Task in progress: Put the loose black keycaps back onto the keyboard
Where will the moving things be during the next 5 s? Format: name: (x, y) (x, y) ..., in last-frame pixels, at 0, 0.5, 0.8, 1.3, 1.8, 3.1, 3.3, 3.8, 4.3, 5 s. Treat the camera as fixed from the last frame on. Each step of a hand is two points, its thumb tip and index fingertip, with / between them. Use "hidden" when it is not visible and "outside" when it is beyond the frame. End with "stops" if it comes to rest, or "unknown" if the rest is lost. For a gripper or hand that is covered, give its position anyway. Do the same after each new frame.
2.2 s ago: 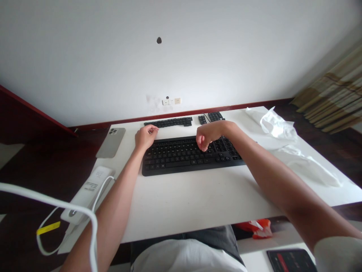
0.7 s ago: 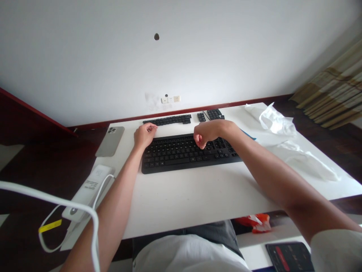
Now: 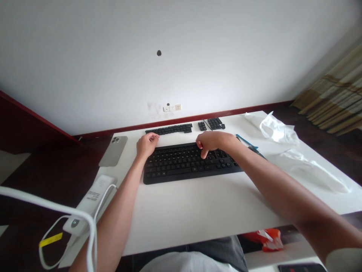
wide black keycap: (188, 131) (188, 131) (188, 132) (193, 134) (209, 144) (212, 157) stops
right hand: (204, 158)/(201, 150) (197, 132)/(189, 128) (196, 134)/(188, 132) (197, 134)/(191, 134) (213, 151)/(207, 146) (213, 156)/(211, 158) (213, 156)/(211, 157) (214, 156)/(210, 157) (213, 155)/(212, 155) (212, 156)/(212, 151)

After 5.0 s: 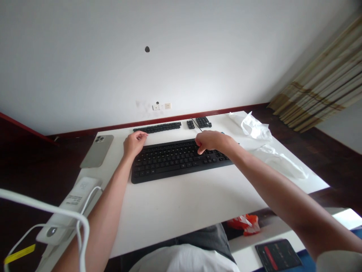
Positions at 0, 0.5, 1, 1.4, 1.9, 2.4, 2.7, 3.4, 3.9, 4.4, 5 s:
right hand: (200, 153)/(200, 148) (201, 154)/(197, 150) (201, 154)/(197, 148) (201, 152)/(196, 148) (202, 156)/(207, 149) (188, 157)/(194, 151) (168, 168)/(168, 164) (152, 195)/(142, 170) (192, 182)/(186, 162) (214, 173)/(214, 152) (151, 192)/(150, 163)

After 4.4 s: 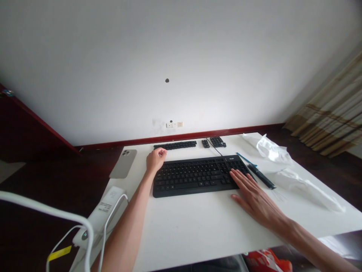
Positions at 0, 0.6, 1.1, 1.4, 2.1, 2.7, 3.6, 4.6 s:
small black keycap: hidden hidden (153, 149) (154, 149) (157, 154) (160, 160) (160, 171) (160, 174)
left hand: (165, 152)/(166, 153) (164, 151)/(166, 152) (151, 152)/(153, 149) (154, 154)/(156, 150) (156, 156)/(158, 156) (159, 160)/(161, 158) (161, 173)/(163, 172) (160, 173)/(160, 160)
right hand: (233, 194)/(232, 172) (172, 207)/(171, 178) (162, 217)/(154, 218) (163, 217)/(155, 216) stops

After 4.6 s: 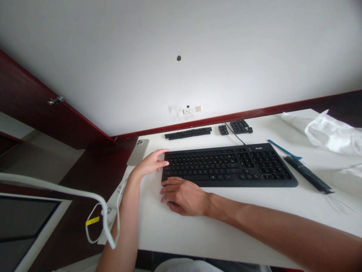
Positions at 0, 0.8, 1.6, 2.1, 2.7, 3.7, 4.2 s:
small black keycap: (167, 137) (167, 137) (167, 137) (167, 137) (169, 142) (172, 155) (172, 162)
left hand: (168, 163)/(169, 150) (168, 163)/(171, 153) (169, 147)/(169, 148) (169, 145)/(170, 138) (170, 146)/(170, 142) (171, 155)/(173, 154) (172, 162)/(173, 162)

